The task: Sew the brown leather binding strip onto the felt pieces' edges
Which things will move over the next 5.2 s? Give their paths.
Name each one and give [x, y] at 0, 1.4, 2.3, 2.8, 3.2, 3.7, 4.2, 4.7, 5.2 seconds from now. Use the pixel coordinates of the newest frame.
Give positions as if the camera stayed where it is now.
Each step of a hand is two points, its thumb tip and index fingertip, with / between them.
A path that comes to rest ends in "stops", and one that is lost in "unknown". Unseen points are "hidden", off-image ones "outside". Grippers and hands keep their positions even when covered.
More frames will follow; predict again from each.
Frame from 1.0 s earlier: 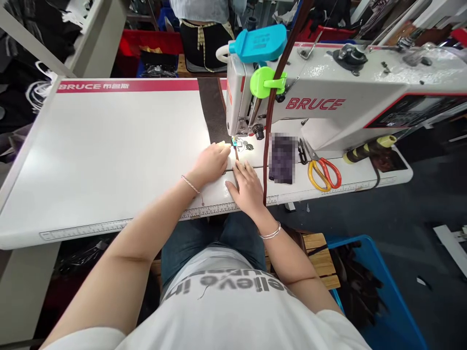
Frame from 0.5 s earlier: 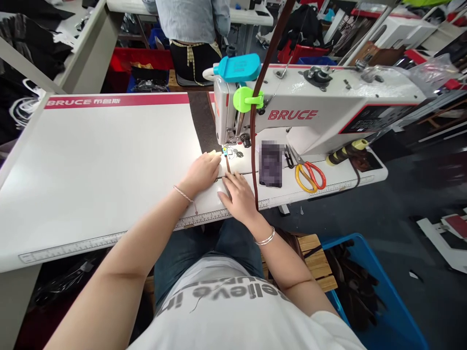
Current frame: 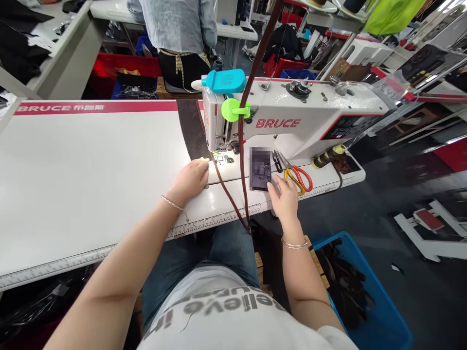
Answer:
dark brown felt piece: [193, 131] [190, 146] [193, 157] [197, 162] [196, 163] [194, 162] stops
scissors with red and yellow handles: [293, 174] [293, 174] [293, 174] [293, 174] [293, 174] [290, 173] [318, 196] [278, 231] [266, 233]
long brown leather binding strip: [242, 167] [238, 168] [239, 170] [237, 172] [236, 173] [242, 175] stops
left hand: [206, 171]/[208, 174] [198, 201]/[203, 204] [205, 234]/[216, 231] [223, 248]/[214, 221] [219, 238]/[222, 216] [227, 233]/[225, 217] [228, 238]/[224, 218] stops
right hand: [269, 182]/[273, 174] [212, 195]/[213, 183] [209, 210]/[213, 209] [215, 225]/[219, 224] [238, 224]/[234, 224] [296, 186]/[297, 173] [310, 204]/[319, 199] [281, 248]/[285, 237] [267, 250]/[274, 236]

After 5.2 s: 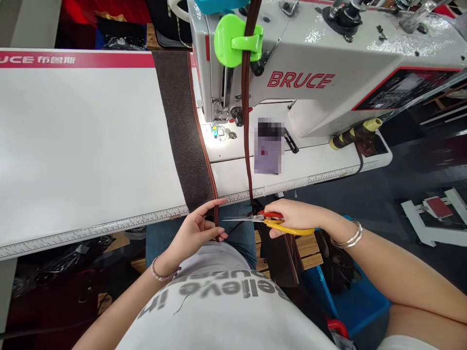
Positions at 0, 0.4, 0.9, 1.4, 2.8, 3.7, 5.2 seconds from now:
scissors with red and yellow handles: [268, 221] [263, 218] [276, 188] [274, 186] [284, 177] [268, 218] [253, 218]
right hand: [267, 238]/[276, 224] [264, 235]/[272, 221] [271, 202]/[275, 181] [268, 200]/[273, 178] [278, 191]/[282, 174] [271, 237]/[276, 223] [260, 236]/[267, 221]

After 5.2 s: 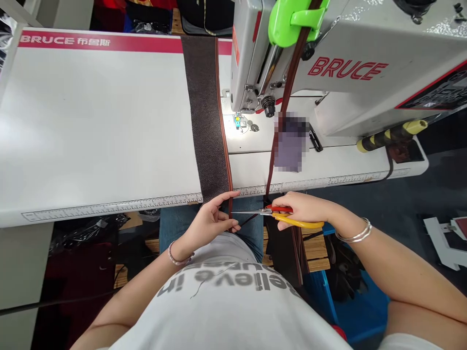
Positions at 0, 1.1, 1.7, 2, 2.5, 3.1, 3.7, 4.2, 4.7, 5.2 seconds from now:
scissors with red and yellow handles: [271, 213] [271, 212] [324, 193] [349, 159] [336, 156] [332, 152] [339, 152] stops
long brown leather binding strip: [274, 154] [271, 155] [269, 153] [267, 151] [265, 148] stops
right hand: [276, 231]/[283, 218] [273, 228]/[287, 214] [309, 206]/[317, 199] [336, 164]/[347, 170] [333, 163]/[344, 168] [334, 154]/[338, 154] [290, 170]/[286, 163] [293, 162]/[298, 151] stops

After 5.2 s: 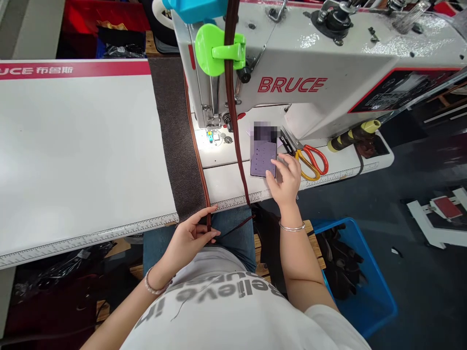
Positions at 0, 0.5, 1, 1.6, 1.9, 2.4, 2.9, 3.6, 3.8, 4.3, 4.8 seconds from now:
left hand: [217, 230]/[214, 208] [216, 231]/[214, 209] [214, 228]/[215, 212] [212, 236]/[226, 230] [200, 229]/[215, 219] [194, 218]/[208, 210] [194, 219]/[209, 209] [193, 218]/[209, 208] [193, 219]/[209, 208] [193, 219]/[208, 208] [189, 219]/[205, 208]
right hand: [267, 170]/[270, 161] [268, 171]/[268, 164] [270, 171]/[268, 163] [269, 171]/[269, 162] [269, 172]/[267, 164] [268, 171]/[267, 165] [269, 172]/[269, 163] [270, 172]/[270, 163] [269, 172]/[271, 163] [275, 170]/[272, 162] [282, 171]/[277, 163]

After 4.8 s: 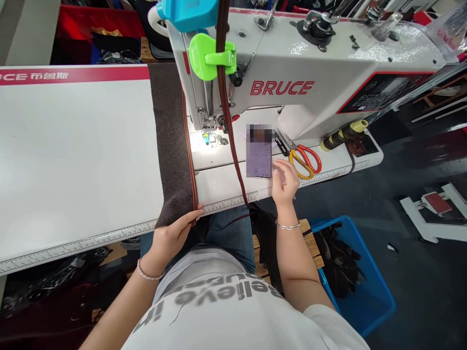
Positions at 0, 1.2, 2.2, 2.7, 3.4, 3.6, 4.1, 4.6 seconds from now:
dark brown felt piece: [171, 150] [164, 175] [176, 186] [177, 167] [179, 175] [179, 175] [181, 182] [165, 178]
left hand: [187, 220]/[203, 208] [162, 229]/[164, 208] [187, 278]/[193, 291] [182, 215]/[182, 201] [162, 265]/[178, 267] [167, 263]/[183, 267] [183, 218]/[190, 205] [146, 210]/[149, 201]
right hand: [277, 170]/[272, 163] [182, 256]/[193, 258] [197, 229]/[197, 212] [182, 270]/[192, 270] [202, 227]/[209, 217] [206, 223]/[214, 205] [191, 271]/[187, 257] [270, 182]/[269, 174]

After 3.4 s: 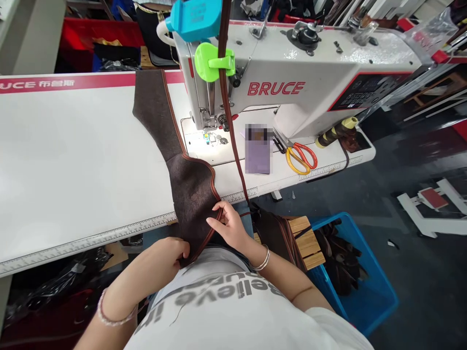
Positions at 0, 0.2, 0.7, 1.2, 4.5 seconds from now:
dark brown felt piece: [182, 173] [182, 173] [185, 178] [170, 175] hidden
left hand: [168, 260]/[183, 262] [172, 258]/[188, 262] [188, 213]/[194, 200] [154, 204]/[155, 197] unknown
right hand: [206, 221]/[212, 213] [210, 217]/[216, 201] [198, 257]/[193, 248] [269, 177]/[268, 170] [259, 172]/[265, 160]

